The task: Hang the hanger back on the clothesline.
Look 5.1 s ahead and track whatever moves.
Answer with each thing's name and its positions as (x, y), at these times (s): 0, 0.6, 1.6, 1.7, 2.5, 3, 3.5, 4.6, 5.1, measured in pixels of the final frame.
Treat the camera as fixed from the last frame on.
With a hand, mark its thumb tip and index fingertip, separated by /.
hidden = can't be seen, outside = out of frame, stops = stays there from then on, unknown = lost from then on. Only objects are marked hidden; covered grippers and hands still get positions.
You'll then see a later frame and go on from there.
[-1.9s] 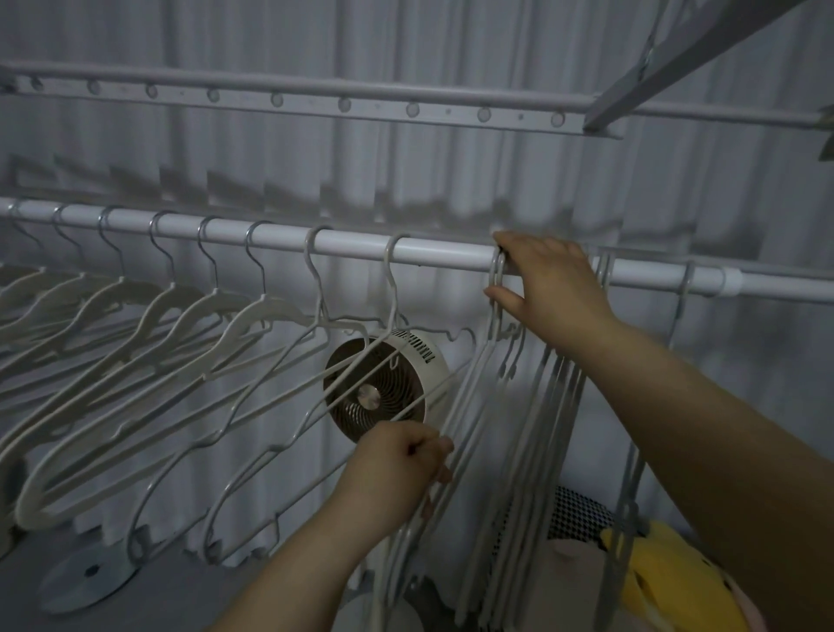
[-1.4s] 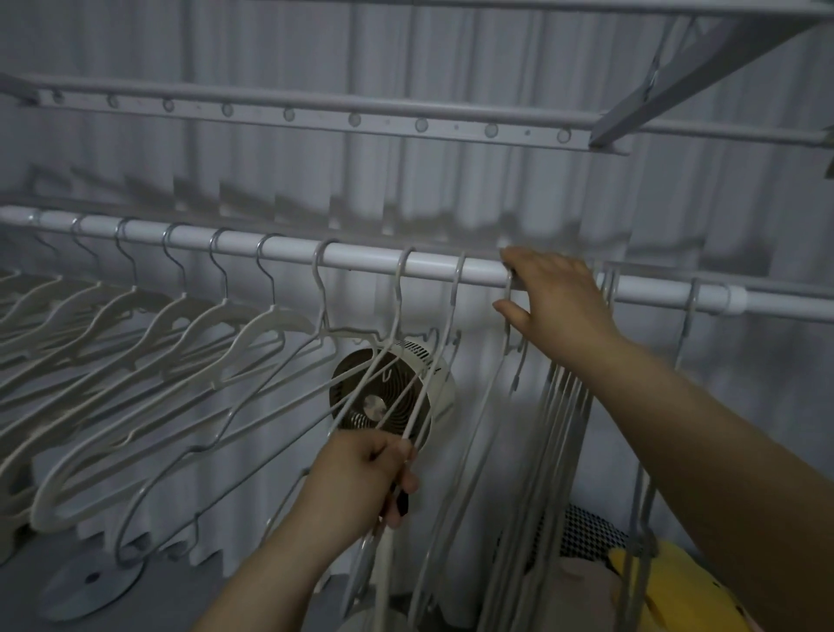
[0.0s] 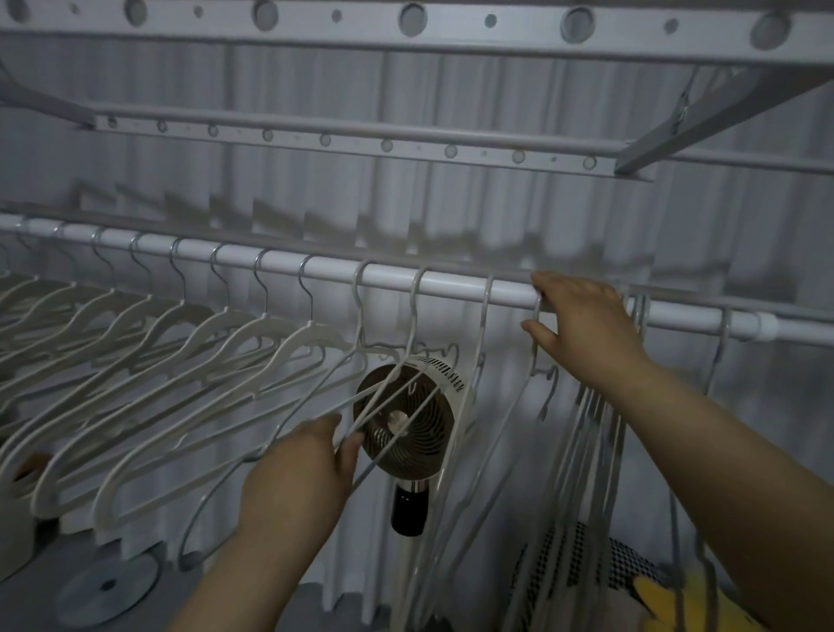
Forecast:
white wire hanger: (498, 463) (498, 463) (499, 460) (504, 461) (555, 452) (507, 450) stops
bunch of white wire hangers: (580, 489) (583, 493) (633, 501) (642, 501) (706, 507) (721, 531) (707, 535) (707, 535) (598, 497)
white wire hanger: (691, 515) (691, 515) (691, 515) (691, 515) (691, 515) (691, 515) (827, 523) outside outside
left hand: (357, 411)/(353, 401) (540, 478)/(532, 422) (523, 468)/(514, 448) (530, 466)/(517, 445) (700, 477)/(645, 415) (730, 527)/(737, 521) (696, 483)/(632, 409) (802, 366)/(785, 302) (624, 332)/(603, 295)
right hand: (519, 319)/(526, 272) (586, 369)/(608, 296) (610, 335)/(600, 284) (612, 335)/(601, 284) (668, 356)/(653, 306) (730, 463)/(719, 438) (803, 442)/(769, 469) outside outside

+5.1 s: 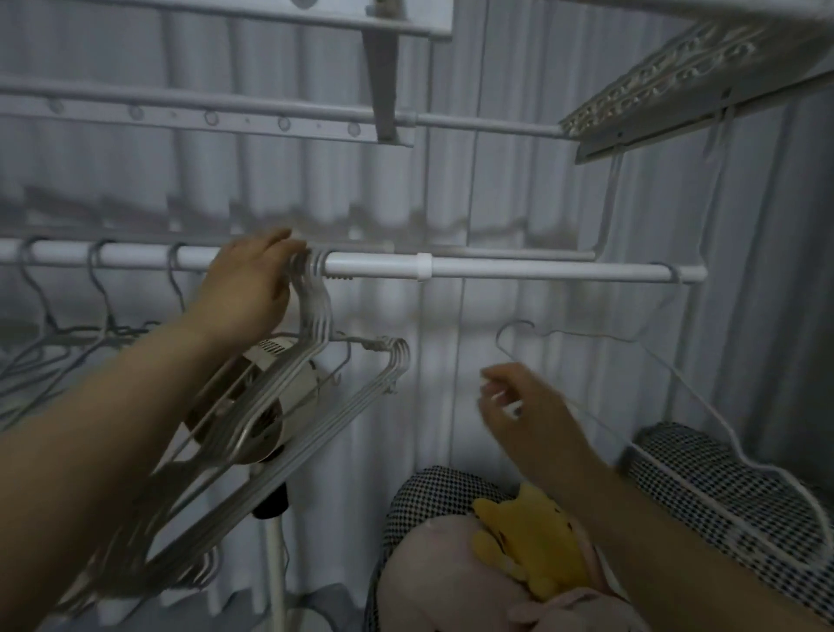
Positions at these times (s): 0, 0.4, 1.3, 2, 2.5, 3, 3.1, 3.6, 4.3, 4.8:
bunch of white wire hangers: (261, 437) (240, 431) (370, 426) (516, 429) (612, 439) (622, 370) stops
white wire hanger: hidden hidden hidden hidden (611, 432) (636, 432) (635, 432) (510, 431) (310, 427) (260, 435)
left hand: (290, 284)/(294, 252) (260, 283)/(277, 243) (293, 279)/(310, 245) (412, 319)/(414, 315) (625, 435)/(624, 477) (598, 409)/(629, 430) (588, 411)/(620, 420) (460, 410)/(486, 409) (333, 427)/(361, 421) (295, 420)/(321, 413)
right hand: (475, 396)/(469, 371) (273, 408)/(269, 425) (342, 370)/(329, 389) (485, 375)/(475, 384) (597, 377)/(575, 384) (669, 378)/(676, 351) (671, 365)/(682, 323) (489, 298)/(479, 243) (442, 300)/(441, 249) (452, 304)/(457, 246)

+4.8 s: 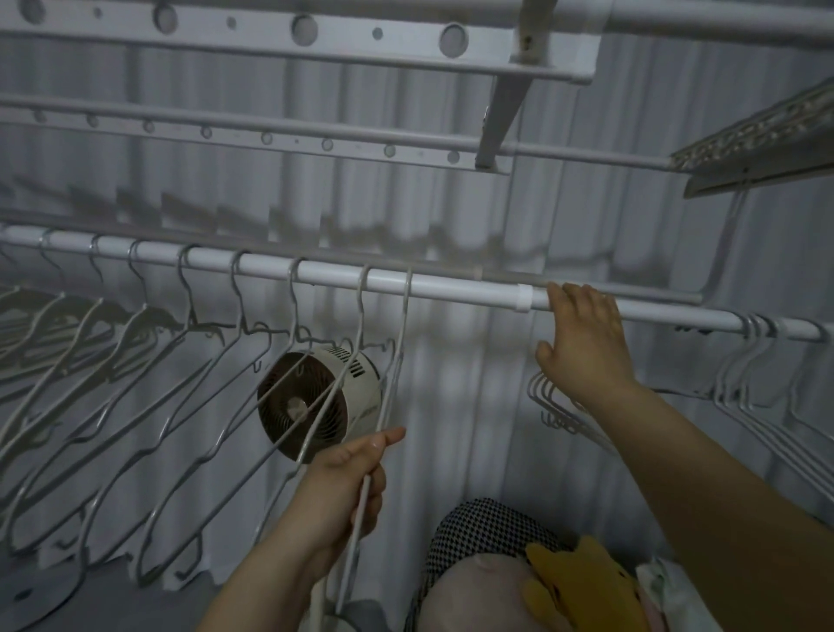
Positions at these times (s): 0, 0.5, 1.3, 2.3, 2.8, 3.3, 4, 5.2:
white wire hanger: (241, 437) (241, 437) (223, 419) (235, 431) stops
bunch of white wire hangers: (730, 437) (730, 437) (730, 437) (730, 437) (730, 437) (730, 437) (752, 513) (702, 482)
white wire hanger: (378, 450) (413, 452) stops
white wire hanger: hidden hidden hidden hidden hidden hidden (746, 515) (448, 454)
left hand: (381, 433)/(406, 430) (340, 407)/(346, 442) (312, 401)/(292, 405) (314, 418)/(305, 426) (501, 386)/(518, 380) (741, 495)/(767, 522) (748, 487)/(764, 540) (449, 418)/(478, 438)
right hand: (541, 336)/(552, 277) (537, 341)/(547, 279) (531, 342)/(541, 281) (532, 345)/(543, 285) (637, 337)/(644, 298) (785, 450)/(774, 433) (786, 432)/(787, 399) (586, 336)/(595, 280)

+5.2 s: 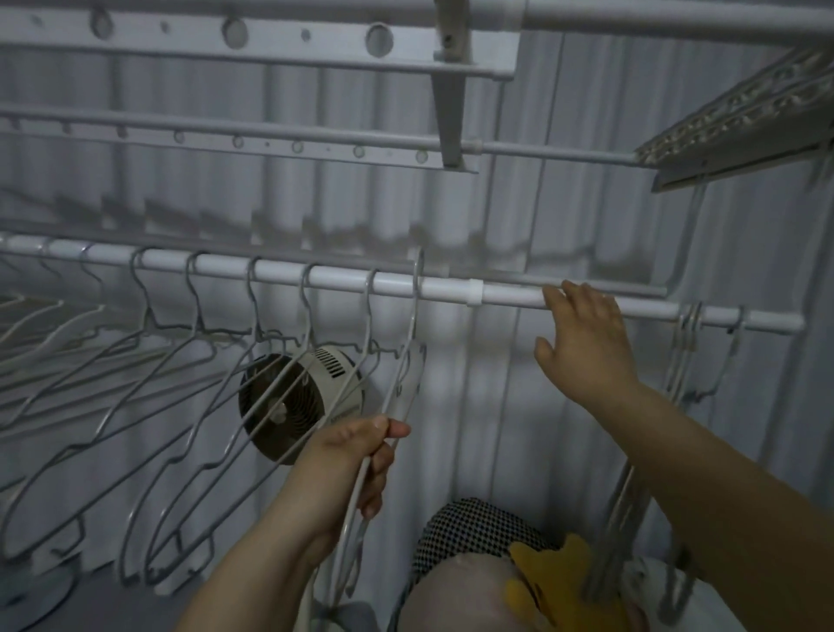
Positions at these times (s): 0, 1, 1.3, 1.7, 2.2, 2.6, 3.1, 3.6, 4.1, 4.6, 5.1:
bunch of white wire hangers: (645, 456) (645, 456) (645, 456) (677, 491) (670, 502) (655, 488) (642, 484) (642, 484) (642, 484) (672, 487) hidden
white wire hanger: hidden hidden hidden hidden (619, 486) (592, 474) (476, 454) (447, 458) stops
left hand: (384, 414)/(410, 434) (412, 379)/(432, 376) (621, 456)/(610, 425) (689, 534)/(714, 539) (646, 503)/(676, 527) (591, 491)/(616, 493) (472, 472)/(491, 452) (439, 475)/(453, 457) (616, 469)/(603, 447) (658, 495)/(672, 542) (571, 477)/(597, 505)
right hand: (535, 331)/(545, 275) (565, 344)/(576, 285) (667, 383)/(694, 313) (669, 441)/(712, 386) (668, 450)/(687, 384) (687, 450)/(682, 370) (587, 379)/(599, 309) (576, 371)/(590, 300) (681, 407)/(696, 342) (672, 427)/(692, 392) (692, 416)/(673, 368)

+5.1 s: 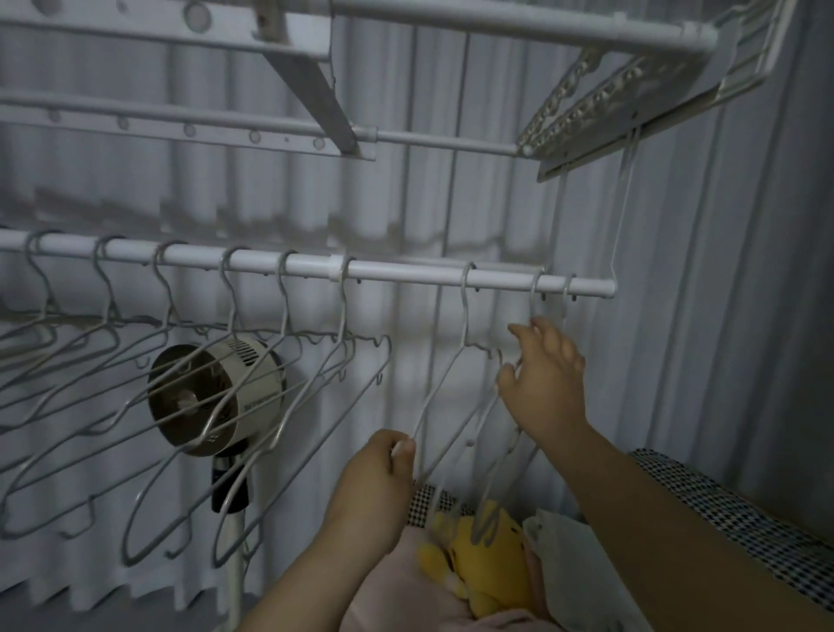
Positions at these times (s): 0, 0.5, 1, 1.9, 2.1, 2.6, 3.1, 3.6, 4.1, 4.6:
white wire hanger: (521, 434) (521, 434) (521, 434) (521, 434) (521, 434) (601, 429) (588, 418) (541, 403) stops
white wire hanger: (440, 424) (358, 422) (370, 427) (395, 424) stops
white wire hanger: (502, 443) (502, 443) (502, 443) (502, 443) (502, 443) (502, 443) (565, 416) (523, 387) (477, 392) (473, 391)
left hand: (399, 422)/(417, 443) (310, 427)/(313, 405) (312, 434)/(322, 411) (367, 429)/(355, 392) (380, 421)/(362, 377) (554, 444)/(552, 424) (578, 425)/(560, 406) (526, 411)/(543, 413) (490, 402)/(510, 423) (479, 404)/(497, 428)
right hand: (506, 365)/(507, 328) (470, 314)/(467, 262) (466, 319)/(465, 264) (478, 321)/(485, 267) (515, 338)/(528, 292) (588, 378)/(574, 374) (560, 395)/(555, 365) (537, 314)/(545, 266) (535, 320)/(545, 266) (538, 335)/(582, 284)

